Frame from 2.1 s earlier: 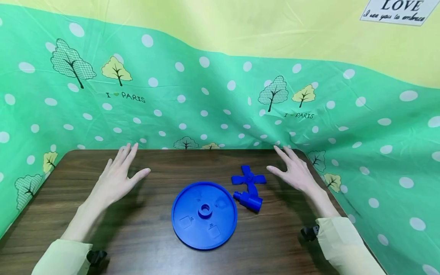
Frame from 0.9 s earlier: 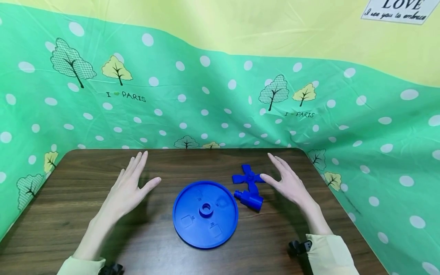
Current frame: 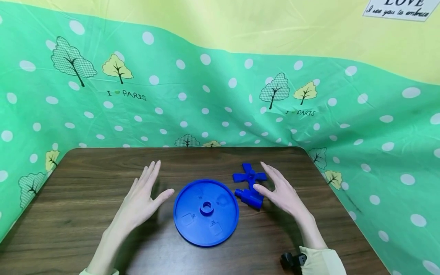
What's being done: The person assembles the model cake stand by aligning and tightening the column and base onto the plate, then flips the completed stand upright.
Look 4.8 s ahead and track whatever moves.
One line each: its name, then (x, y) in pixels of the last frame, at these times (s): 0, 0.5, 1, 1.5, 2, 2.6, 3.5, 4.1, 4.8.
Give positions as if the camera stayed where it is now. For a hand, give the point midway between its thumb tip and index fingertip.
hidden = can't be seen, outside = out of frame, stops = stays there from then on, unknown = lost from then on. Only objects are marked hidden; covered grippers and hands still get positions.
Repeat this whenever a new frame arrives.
left hand: (171, 176) (179, 184) (184, 190) (187, 198) (188, 205) (188, 210) (188, 212) unknown
right hand: (266, 175) (261, 180) (256, 187) (254, 190) (255, 194) (254, 198) (254, 199) (255, 198) (256, 195)

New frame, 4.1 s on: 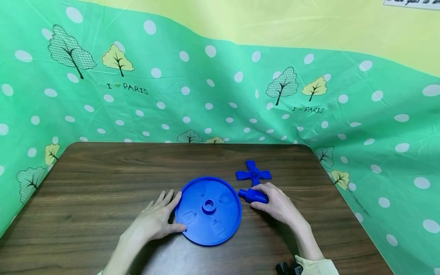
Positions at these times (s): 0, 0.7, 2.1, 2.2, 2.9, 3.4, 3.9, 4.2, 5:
blue cylindrical column: (254, 196) (255, 194) (247, 187) (247, 187) (239, 192) (236, 191) (233, 189) (231, 190) (222, 199)
right hand: (259, 197) (260, 195) (251, 187) (251, 188) (242, 194) (239, 191) (238, 189) (236, 191) (227, 197)

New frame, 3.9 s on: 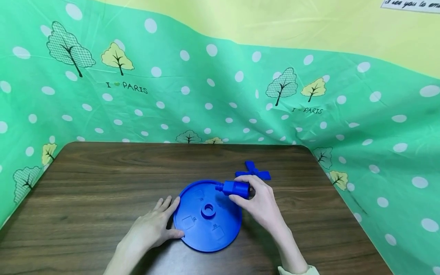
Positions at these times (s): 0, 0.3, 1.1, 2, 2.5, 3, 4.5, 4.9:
blue cylindrical column: (234, 189) (232, 190) (223, 199) (217, 199) (212, 203) stops
right hand: (239, 189) (237, 191) (227, 197) (220, 198) (215, 201) (211, 200) (212, 196) (214, 194)

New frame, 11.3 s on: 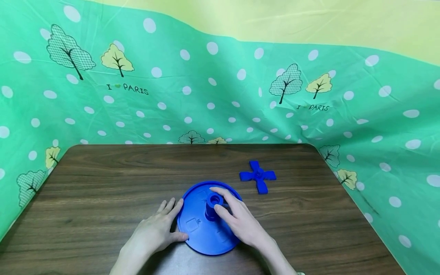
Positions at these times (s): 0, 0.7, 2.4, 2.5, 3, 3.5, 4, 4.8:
right hand: (217, 197) (216, 200) (237, 184) (240, 183) (252, 178) (260, 176) (267, 175) (268, 178)

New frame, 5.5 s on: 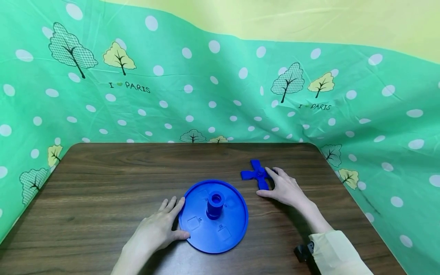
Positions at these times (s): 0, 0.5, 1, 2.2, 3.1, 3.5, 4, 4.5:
blue cross-shaped base: (259, 174) (259, 174) (258, 171) (260, 167) (265, 177) (262, 180) (258, 181) (248, 182)
right hand: (269, 180) (269, 178) (269, 171) (270, 161) (274, 169) (272, 173) (270, 174) (256, 180)

